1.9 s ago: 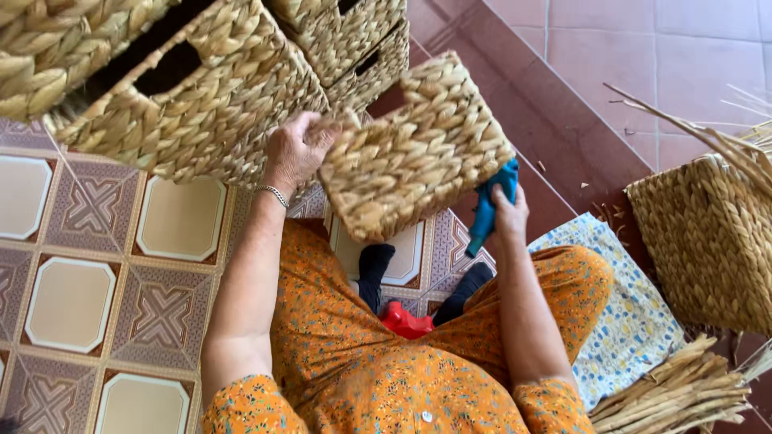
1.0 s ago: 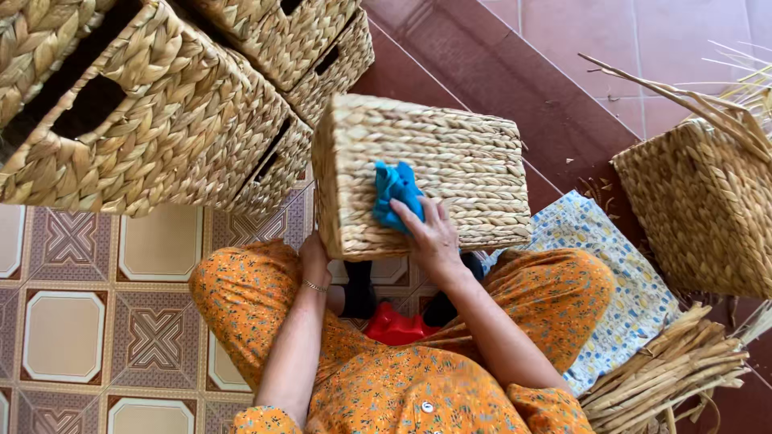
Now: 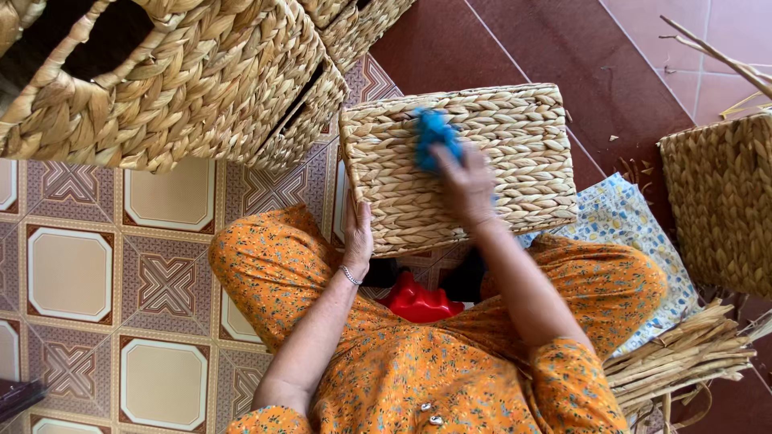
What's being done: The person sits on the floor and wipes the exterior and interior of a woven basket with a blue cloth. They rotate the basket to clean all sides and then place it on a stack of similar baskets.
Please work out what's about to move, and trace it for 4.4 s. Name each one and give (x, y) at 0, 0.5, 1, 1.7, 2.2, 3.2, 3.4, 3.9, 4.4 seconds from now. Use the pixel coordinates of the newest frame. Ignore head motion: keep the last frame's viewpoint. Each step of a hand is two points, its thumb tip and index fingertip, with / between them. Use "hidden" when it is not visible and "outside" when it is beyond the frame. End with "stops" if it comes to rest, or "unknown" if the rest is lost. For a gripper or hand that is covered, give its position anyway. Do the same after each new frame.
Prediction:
rectangular woven basket: (458, 166) (459, 169) (459, 177) (461, 190) (455, 184) (477, 162) (478, 157) (482, 156) (488, 162)
blue cloth: (435, 139) (421, 164) (592, 171) (529, 107) (579, 159) (581, 156) (572, 156) (535, 169) (397, 206)
left hand: (363, 204)/(357, 191) (354, 202)/(353, 190) (370, 209)/(360, 194) (387, 227)/(367, 200) (382, 188)/(352, 172) (384, 199)/(360, 172) (380, 201)/(358, 174) (372, 192)/(360, 175) (382, 210)/(368, 191)
right hand: (455, 169)/(438, 149) (436, 196)/(415, 177) (575, 190)/(594, 166) (518, 141)/(527, 110) (579, 156)/(592, 137) (563, 187)/(584, 165) (541, 180)/(558, 161) (525, 197)/(525, 181) (419, 241)/(396, 223)

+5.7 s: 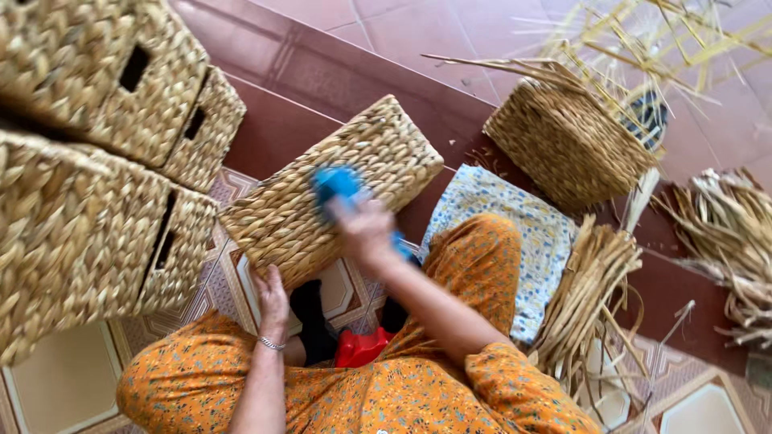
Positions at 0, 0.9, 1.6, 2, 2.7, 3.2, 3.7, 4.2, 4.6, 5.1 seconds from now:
rectangular woven basket: (328, 195) (344, 159) (340, 178) (351, 177) (359, 170) (356, 175) (366, 166) (354, 172) (350, 180) (357, 178)
blue cloth: (338, 190) (297, 250) (442, 128) (442, 124) (354, 222) (336, 238) (286, 218) (242, 159) (397, 96) (345, 110)
left hand: (273, 265)/(252, 258) (271, 253)/(268, 248) (259, 225)/(236, 213) (320, 259)/(282, 245) (298, 242)/(291, 239) (283, 241)/(297, 238) (264, 249)/(291, 237) (281, 238)/(286, 234) (287, 240)/(286, 239) (288, 241)/(289, 238)
right hand: (350, 216)/(337, 205) (327, 272)/(299, 264) (445, 132)/(444, 113) (443, 152)/(445, 131) (379, 239)/(353, 227) (353, 263)/(333, 247) (311, 240)/(289, 231) (278, 168)/(247, 159) (399, 110)/(400, 91) (363, 123)/(346, 107)

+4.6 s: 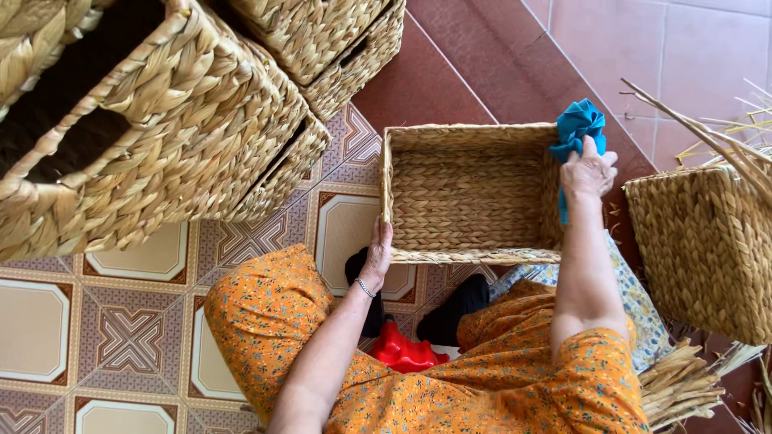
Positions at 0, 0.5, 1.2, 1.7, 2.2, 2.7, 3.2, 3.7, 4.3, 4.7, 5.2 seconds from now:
rectangular woven basket: (476, 193) (496, 192) (484, 205) (490, 216) (501, 240) (477, 222) (485, 210) (485, 202) (493, 190) (487, 195) (530, 177)
blue cloth: (579, 130) (516, 119) (588, 244) (446, 261) (425, 266) (562, 266) (409, 268) (612, 167) (403, 115) (602, 160) (690, 212)
left hand: (385, 222)/(378, 212) (387, 224)/(382, 214) (378, 227)/(378, 216) (383, 221)/(387, 215) (392, 231)/(398, 218) (381, 223)/(384, 206) (367, 228)/(380, 218) (386, 221)/(373, 208) (390, 217)/(372, 205) (395, 213)/(388, 203) (395, 254)/(363, 212)
right hand: (571, 146)/(584, 127) (526, 142)/(520, 117) (578, 264)/(594, 247) (453, 287)/(451, 266) (419, 293)/(426, 272) (556, 272)/(570, 256) (412, 293)/(413, 267) (603, 185)/(638, 167) (429, 147)/(409, 123) (605, 172)/(621, 153) (716, 209)/(711, 185)

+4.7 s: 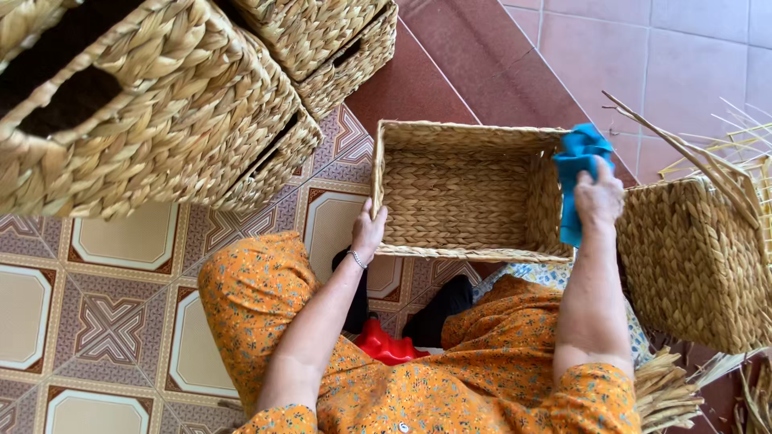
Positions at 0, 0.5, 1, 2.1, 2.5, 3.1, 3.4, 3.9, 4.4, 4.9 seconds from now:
rectangular woven basket: (475, 190) (512, 158) (364, 340) (56, 414) outside stops
blue cloth: (581, 163) (658, 204) (701, 334) (476, 149) (482, 131) (489, 153) (480, 164) (507, 148) (528, 165) (649, 251)
left hand: (387, 206)/(381, 198) (388, 225)/(360, 182) (157, 394)/(104, 362) (125, 418)/(135, 423) outside unknown
right hand: (584, 174)/(598, 157) (680, 200)/(675, 179) (756, 324)/(741, 278) (452, 129)/(452, 115) (485, 109)/(485, 97) (508, 139)/(512, 125) (495, 146)/(502, 131) (523, 135)/(531, 117) (545, 155)/(552, 137) (684, 262)/(685, 231)

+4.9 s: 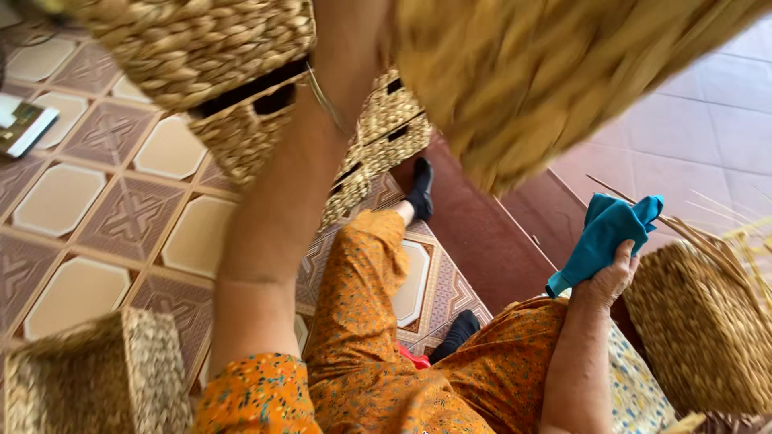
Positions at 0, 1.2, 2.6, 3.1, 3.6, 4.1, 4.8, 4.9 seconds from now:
blue cloth: (609, 237) (546, 143) (513, 137) (440, 233) (493, 137) (485, 149) (476, 193) (505, 152)
rectangular woven basket: (555, 72) (485, 211) (471, 220) (479, 215) (469, 225) stops
left hand: outside/(411, 41) (424, 187)/(434, 210) (424, 194)/(433, 201) (424, 194)/(432, 204) (417, 193)/(428, 198) (420, 196)/(427, 213) (421, 195)/(414, 222) (420, 193)/(414, 218)
right hand: (632, 240)/(630, 222) (544, 164)/(551, 147) (515, 165)/(519, 141) (468, 267)/(448, 242) (499, 169)/(502, 147) (500, 172)/(493, 150) (500, 210)/(486, 195) (523, 172)/(513, 153)

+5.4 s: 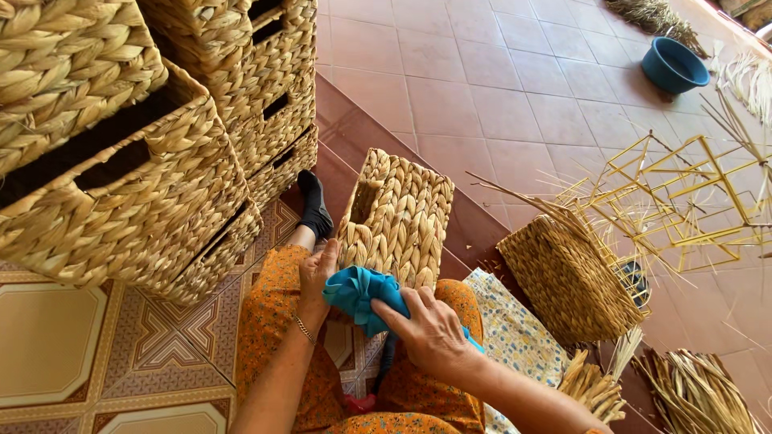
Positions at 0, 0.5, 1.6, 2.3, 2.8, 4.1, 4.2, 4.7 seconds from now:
blue cloth: (364, 297) (419, 183) (375, 271) (359, 264) (415, 196) (476, 235) (461, 241) (453, 216)
rectangular woven basket: (396, 231) (391, 242) (398, 224) (396, 230) (389, 243) (424, 258) (420, 259) (391, 270)
left hand: (331, 244)/(334, 271) (336, 248)/(343, 264) (336, 249)/(345, 245) (332, 250)/(349, 252) (327, 242)/(329, 241) (359, 277)/(363, 276) (348, 287)/(351, 284) (306, 308)/(306, 295)
right hand: (407, 322)/(379, 303) (429, 209)/(425, 184) (411, 298)/(388, 278) (392, 294)/(365, 278) (427, 225)/(420, 207) (480, 254)/(484, 231) (467, 264)/(469, 241) (461, 240)/(453, 221)

